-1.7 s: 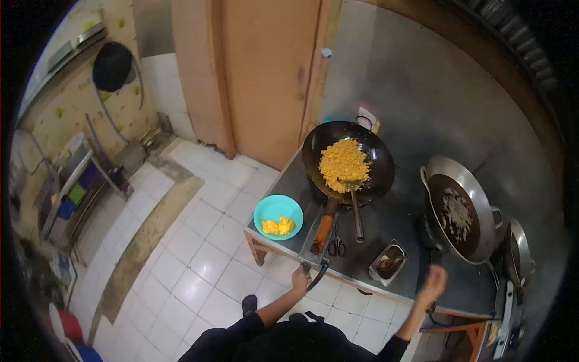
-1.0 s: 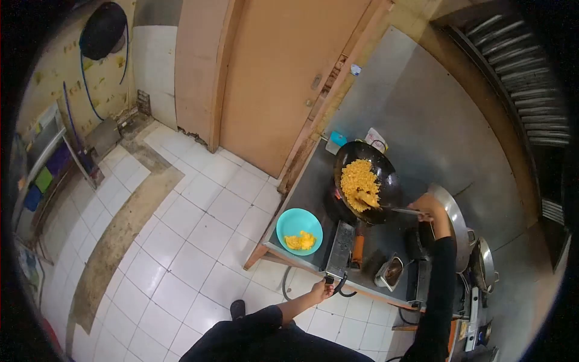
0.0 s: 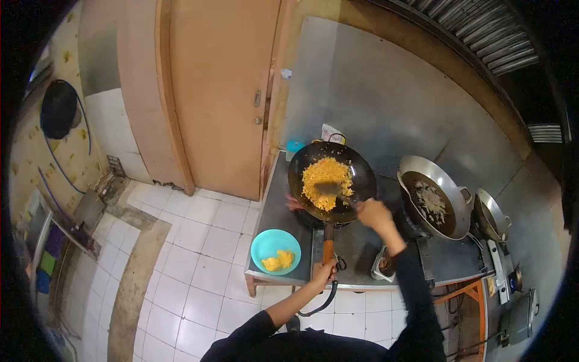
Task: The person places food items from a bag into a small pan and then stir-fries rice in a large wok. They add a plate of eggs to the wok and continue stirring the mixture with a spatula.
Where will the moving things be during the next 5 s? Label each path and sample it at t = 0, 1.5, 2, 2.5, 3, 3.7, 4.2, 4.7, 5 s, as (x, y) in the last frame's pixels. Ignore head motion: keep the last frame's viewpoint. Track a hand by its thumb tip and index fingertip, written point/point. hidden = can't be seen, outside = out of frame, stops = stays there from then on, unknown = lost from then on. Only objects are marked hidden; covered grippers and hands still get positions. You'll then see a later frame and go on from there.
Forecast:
long metal spatula: (347, 198) (353, 202) (362, 215) (349, 189) (352, 208) (353, 199) (363, 192) (364, 205) (351, 172)
yellow fried rice: (327, 182) (332, 186) (335, 185) (331, 183) (327, 184) (321, 182) (310, 175) (306, 172) (309, 178)
left hand: (338, 260)/(336, 265) (320, 293)/(320, 298) (317, 297)/(312, 297) (346, 253)/(342, 260) (348, 257)/(344, 261) (333, 256)/(328, 260) (314, 251)/(306, 256) (347, 255)/(342, 262) (338, 257)/(333, 263)
right hand: (356, 210)/(360, 207) (367, 205)/(372, 205) (379, 207)/(387, 210) (372, 208)/(369, 199) (369, 199)/(368, 195) (363, 203)/(370, 202) (378, 214)/(371, 197) (373, 195)/(380, 192) (365, 178)/(373, 179)

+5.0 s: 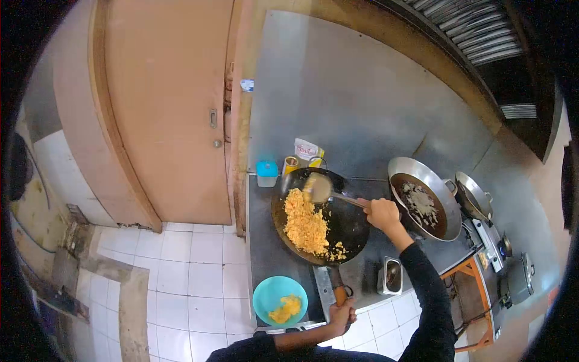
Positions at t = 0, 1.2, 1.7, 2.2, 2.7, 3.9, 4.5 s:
long metal spatula: (344, 198) (321, 190) (378, 208) (352, 226) (338, 236) (358, 240) (363, 238)
turquoise plastic plate: (280, 301) (280, 301) (280, 301) (280, 301) (280, 301) (316, 206) (346, 185)
scrambled eggs: (286, 310) (286, 310) (286, 310) (286, 310) (286, 310) (320, 218) (349, 225)
yellow fried rice: (306, 224) (316, 227) (328, 226) (317, 220) (315, 221) (339, 223) (339, 223)
left hand: (354, 299)/(350, 306) (287, 285)/(282, 296) (330, 296)/(330, 307) (375, 298)/(371, 300) (343, 310)/(340, 311) (295, 218)/(299, 187) (324, 198)/(345, 181)
right hand: (368, 212)/(376, 210) (346, 171)/(337, 171) (408, 205)/(405, 200) (368, 240)/(368, 233) (357, 244)/(362, 244) (369, 248)/(372, 247) (373, 245)/(378, 244)

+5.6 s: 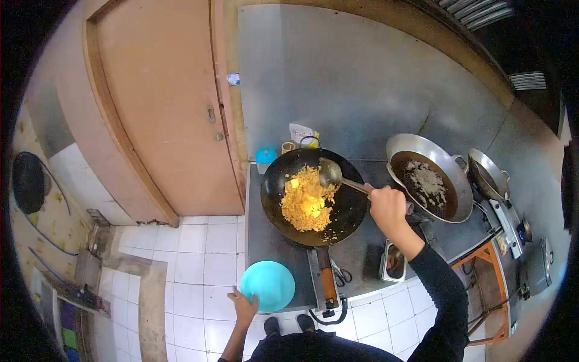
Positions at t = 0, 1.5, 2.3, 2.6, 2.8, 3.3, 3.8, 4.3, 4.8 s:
long metal spatula: (352, 184) (336, 198) (342, 213) (349, 225) (332, 209) (326, 221) (338, 209) (320, 215) (337, 215)
left hand: (253, 296)/(240, 287) (337, 281)/(332, 289) (333, 280)/(329, 287) (326, 280)/(321, 285) (337, 283)/(331, 290) (340, 280)/(337, 287) stops
right hand: (375, 195)/(373, 192) (361, 219)/(358, 205) (353, 210)/(364, 213) (359, 221)/(370, 220) (348, 221)/(353, 217) (343, 226)/(348, 226) (353, 213)/(358, 213) (344, 215)/(349, 218) (360, 229)/(363, 229)

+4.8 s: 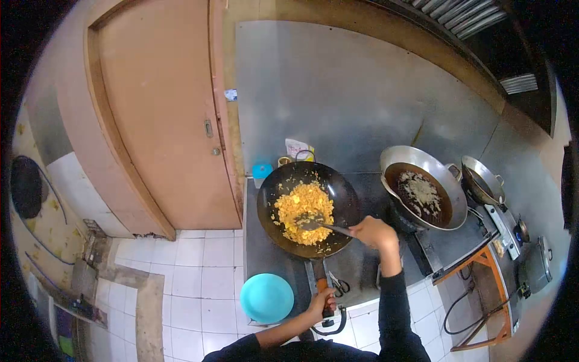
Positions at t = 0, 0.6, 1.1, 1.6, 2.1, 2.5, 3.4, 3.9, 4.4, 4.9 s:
long metal spatula: (333, 227) (332, 237) (329, 221) (317, 235) (337, 234) (333, 233) (331, 241) (337, 231) (334, 212) (333, 237)
right hand: (356, 240)/(359, 240) (345, 233)/(355, 234) (344, 233)/(347, 230) (340, 243)/(342, 241) (348, 235)/(355, 234) (351, 236)/(358, 239) (345, 238)/(345, 239) (352, 234)/(362, 234) (356, 233)/(354, 224) (341, 236)/(346, 238)

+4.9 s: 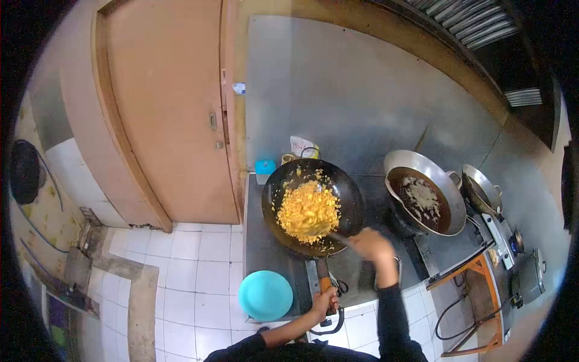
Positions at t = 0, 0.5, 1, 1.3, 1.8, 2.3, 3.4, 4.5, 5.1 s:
long metal spatula: (337, 237) (324, 228) (342, 239) (335, 212) (327, 215) (338, 236) (324, 223) (335, 215) (331, 219)
left hand: (338, 289)/(335, 295) (342, 289)/(339, 295) (340, 289)/(338, 296) (351, 288)/(349, 294) (344, 288)/(343, 295) (338, 289)/(337, 295) (345, 287)/(343, 293) (351, 290)/(351, 297) (349, 288)/(348, 294)
right hand: (345, 237)/(350, 238) (345, 239)/(345, 235) (360, 235)/(363, 236) (351, 226)/(352, 222) (348, 224)/(353, 228) (351, 239)/(350, 232) (339, 237)/(339, 232) (350, 232)/(352, 224) (342, 229)/(347, 227)

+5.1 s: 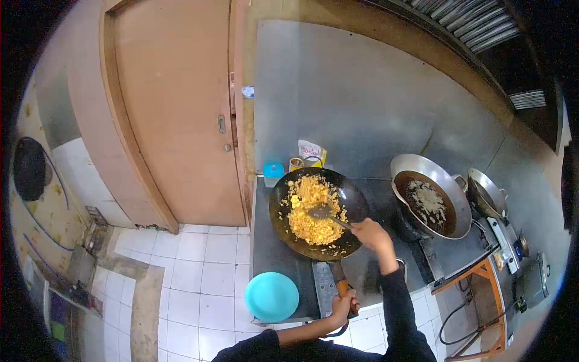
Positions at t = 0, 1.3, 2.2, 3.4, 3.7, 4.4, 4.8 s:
long metal spatula: (338, 222) (344, 214) (339, 222) (330, 228) (337, 234) (359, 226) (345, 210)
left hand: (355, 290)/(354, 296) (356, 292)/(355, 298) (345, 291)/(343, 297) (356, 289)/(354, 295) (353, 291)/(352, 295) (366, 282)/(365, 287) (354, 292)/(351, 299)
right hand: (349, 231)/(355, 230) (362, 232)/(359, 223) (356, 231)/(359, 232) (348, 240)/(348, 237) (353, 233)/(357, 237) (372, 224)/(379, 222) (378, 226)/(368, 211)

